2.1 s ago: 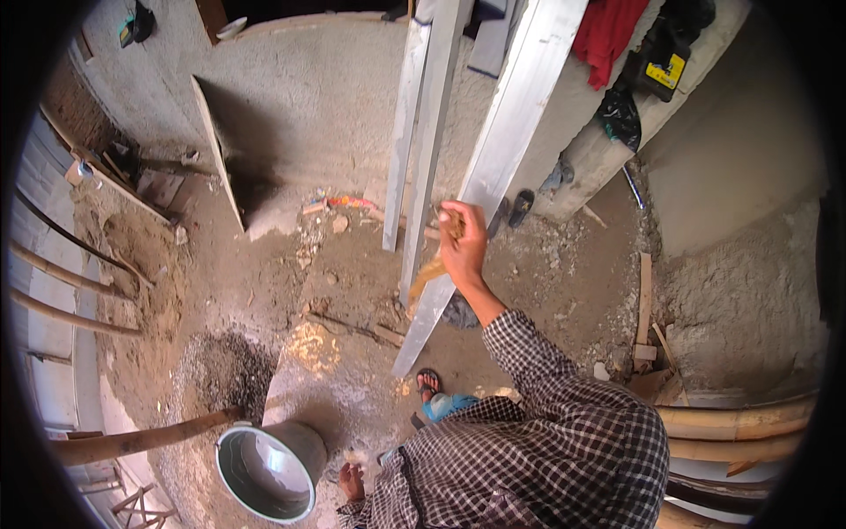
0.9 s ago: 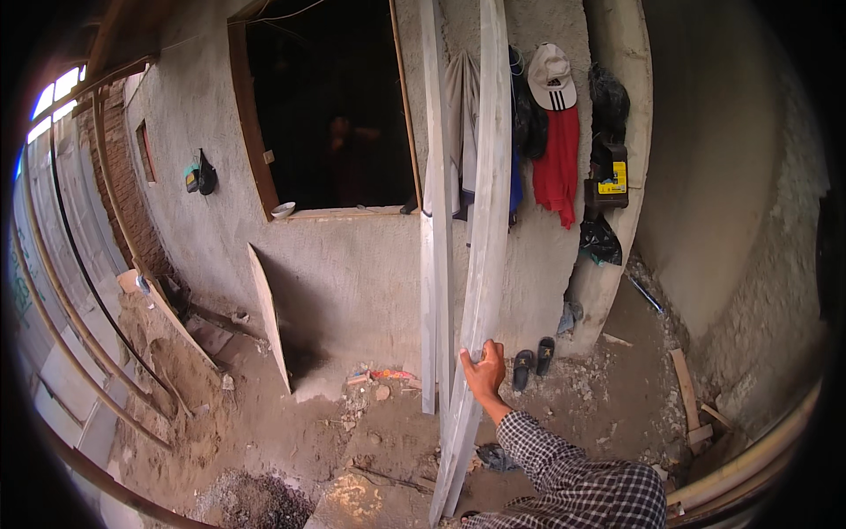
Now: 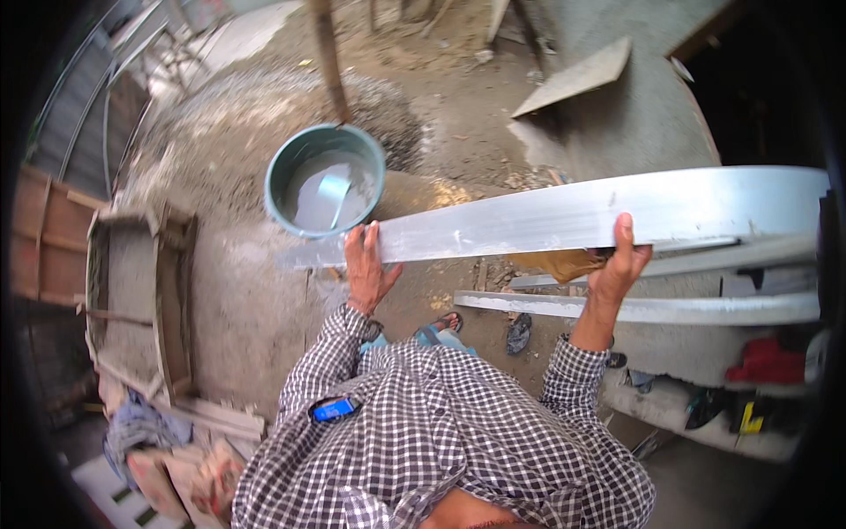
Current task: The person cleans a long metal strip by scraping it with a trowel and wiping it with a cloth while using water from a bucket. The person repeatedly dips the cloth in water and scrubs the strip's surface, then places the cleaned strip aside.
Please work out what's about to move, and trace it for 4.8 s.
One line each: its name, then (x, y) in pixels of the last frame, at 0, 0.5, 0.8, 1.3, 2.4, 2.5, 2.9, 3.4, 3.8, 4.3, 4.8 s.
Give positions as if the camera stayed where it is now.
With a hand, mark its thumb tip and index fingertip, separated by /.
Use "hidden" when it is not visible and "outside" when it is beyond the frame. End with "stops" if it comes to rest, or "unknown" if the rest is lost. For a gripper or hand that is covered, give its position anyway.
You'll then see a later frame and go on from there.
long aluminium strip: (542, 221) (350, 208) (315, 223) (291, 228) (260, 206) (260, 203) (250, 218) (254, 212) (262, 217) (282, 197) (285, 192)
brown wet cloth: (558, 264) (416, 201) (365, 210) (355, 211) (308, 183) (294, 166) (251, 202) (245, 211) (327, 139) (283, 180) (302, 160)
left hand: (396, 266)/(373, 225) (276, 288)/(268, 273) (271, 293)/(256, 294) (260, 265)/(250, 280) (258, 228)/(236, 219) (260, 225)/(238, 215) (256, 230)/(235, 218) (254, 235)/(234, 221) (252, 255)/(231, 240) (273, 224)/(256, 208) (275, 215)/(258, 202)
right hand: (623, 215)/(623, 205) (442, 136)/(446, 127) (358, 159)/(378, 169) (348, 183)/(356, 183) (316, 173)/(305, 169) (298, 160)/(289, 153) (257, 209)/(253, 203) (249, 210)/(248, 207) (316, 122)/(322, 122) (284, 189)/(281, 178) (308, 159)/(309, 158)

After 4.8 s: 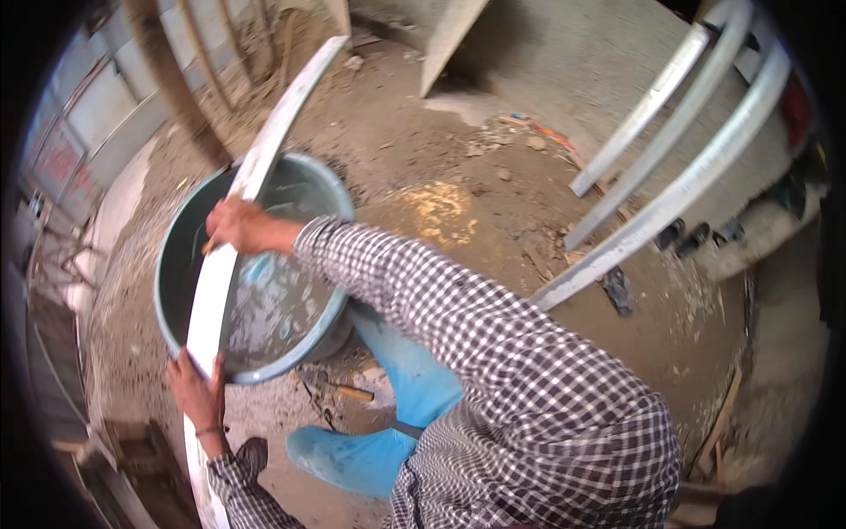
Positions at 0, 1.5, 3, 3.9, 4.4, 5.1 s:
long aluminium strip: (209, 311) (206, 429) (203, 373) (189, 364) (189, 371) (192, 381)
brown wet cloth: (210, 245) hidden (219, 211) (281, 193) (297, 280) (176, 262)
left hand: (215, 358)/(181, 350) (237, 334)/(201, 341) (215, 452)/(181, 450) (204, 456)/(172, 458) (208, 467)/(179, 468) (215, 471)/(180, 463)
right hand: (218, 239)/(220, 238) (198, 282)/(202, 278) (214, 201)/(221, 200) (284, 184)/(285, 185) (277, 279)/(279, 286) (181, 306)/(185, 302)

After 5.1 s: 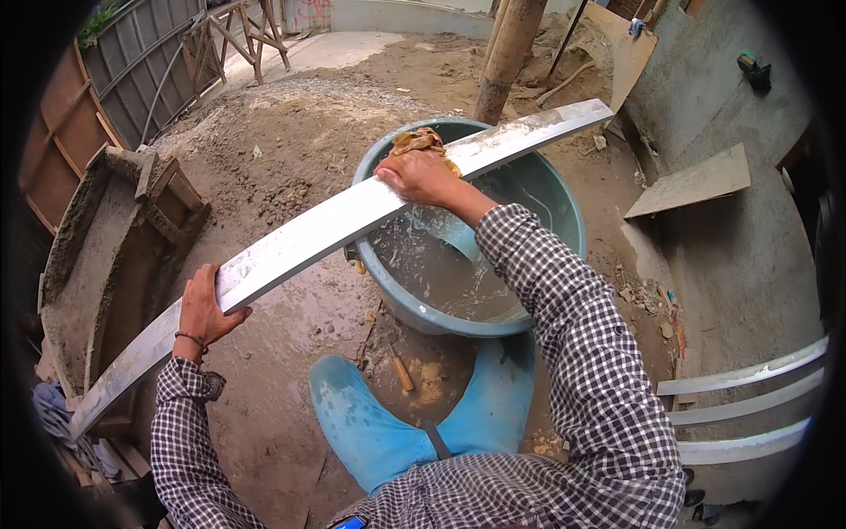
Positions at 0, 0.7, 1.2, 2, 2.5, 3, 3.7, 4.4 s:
long aluminium strip: (317, 231) (270, 257) (271, 258) (350, 244) (342, 246) (352, 240) (349, 249) (337, 258)
left hand: (243, 310)/(219, 268) (254, 295)/(227, 255) (253, 301)/(227, 265) (234, 329)/(218, 286) (231, 329)/(216, 286) (227, 334)/(211, 290) (217, 344)/(198, 297) (216, 348)/(197, 304)
right hand: (385, 176)/(387, 175) (358, 175)/(361, 171) (487, 115)/(485, 119) (515, 141)/(511, 144) (544, 137)/(539, 136) (578, 133)/(570, 126) (594, 134)/(590, 127) (593, 136)/(587, 128)

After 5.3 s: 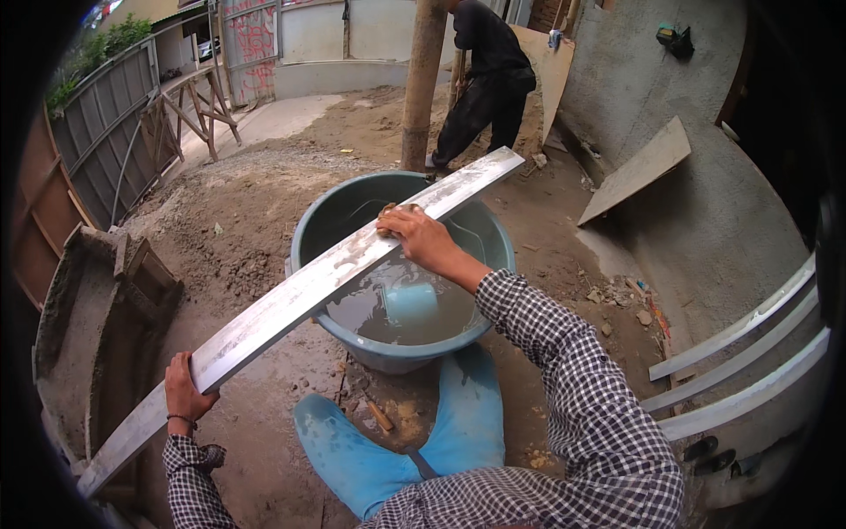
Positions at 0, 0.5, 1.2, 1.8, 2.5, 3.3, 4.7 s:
long aluminium strip: (271, 315) (274, 314) (264, 304) (249, 316) (230, 326) (235, 337) (264, 309)
brown wet cloth: (390, 216) (457, 237) (459, 298) (445, 286) (373, 365) hidden hidden
wooden-handled trowel: (378, 413) (378, 413) (378, 413) (378, 413) (378, 413) (357, 383) (398, 239)
left hand: (211, 389)/(189, 355) (231, 384)/(194, 356) (213, 371)/(184, 358) (212, 361)/(184, 360) (211, 363)/(180, 355) (224, 367)/(189, 365) (218, 359)/(186, 358)
right hand: (394, 234)/(380, 226) (464, 236)/(458, 233) (445, 287)/(444, 289) (434, 278)/(441, 278) (384, 371)/(374, 373) (367, 415)/(369, 402) (431, 271)/(426, 253)

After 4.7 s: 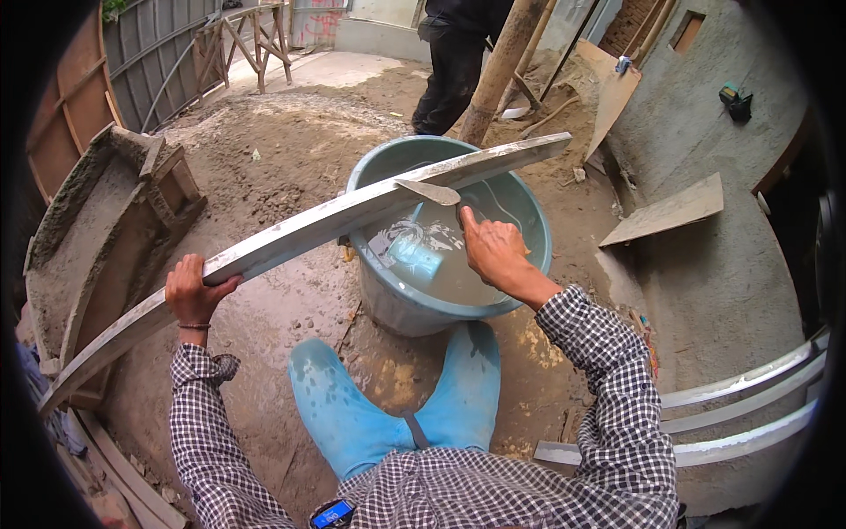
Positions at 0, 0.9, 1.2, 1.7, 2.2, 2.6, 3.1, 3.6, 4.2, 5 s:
long aluminium strip: (297, 234) (298, 240) (302, 240) (297, 237) (299, 237) (302, 236) (305, 238) (310, 235) (314, 233) (319, 230)
brown wet cloth: hidden (522, 272) (515, 285) (517, 280) (532, 270) (535, 268) (555, 260) (560, 251) (547, 259) (564, 246)
wooden-handled trowel: (449, 200) (493, 186) (476, 199) (474, 194) (496, 187) (498, 184) (530, 182) (533, 177) (511, 181) (537, 174)
right hand: (473, 237)/(473, 219) (506, 232)/(510, 220) (489, 234)/(498, 224) (504, 240)/(502, 223) (514, 223)/(518, 215) (513, 218)/(521, 211) (541, 218)/(546, 209) (546, 209)/(549, 200) (537, 213)/(540, 206) (552, 207)/(557, 199)

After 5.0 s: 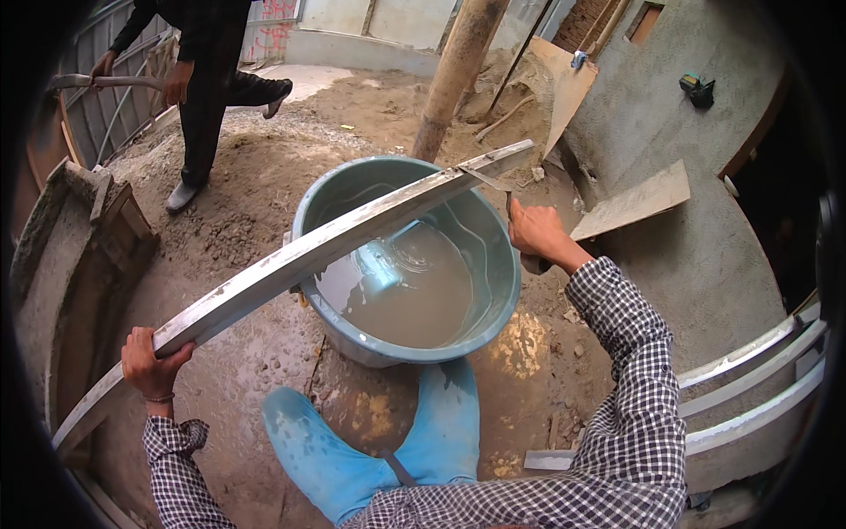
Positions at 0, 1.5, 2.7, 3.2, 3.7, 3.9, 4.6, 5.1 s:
long aluminium strip: (271, 275) (289, 265) (291, 261) (287, 261) (284, 257) (279, 261) (261, 269) (266, 269)
brown wet cloth: (534, 263) (553, 226) (551, 213) (559, 225) (541, 244) (530, 251) (530, 276) (544, 252)
wooden-handled trowel: (500, 188) (545, 168) (549, 163) (548, 166) (517, 175) (505, 179) (523, 199) (523, 175)
right hand: (519, 223)/(523, 214) (547, 202)/(552, 202) (546, 194)/(549, 191) (554, 200)/(558, 195) (532, 216)/(534, 211) (519, 221)/(524, 216) (513, 231)/(524, 228) (530, 214)/(535, 201)

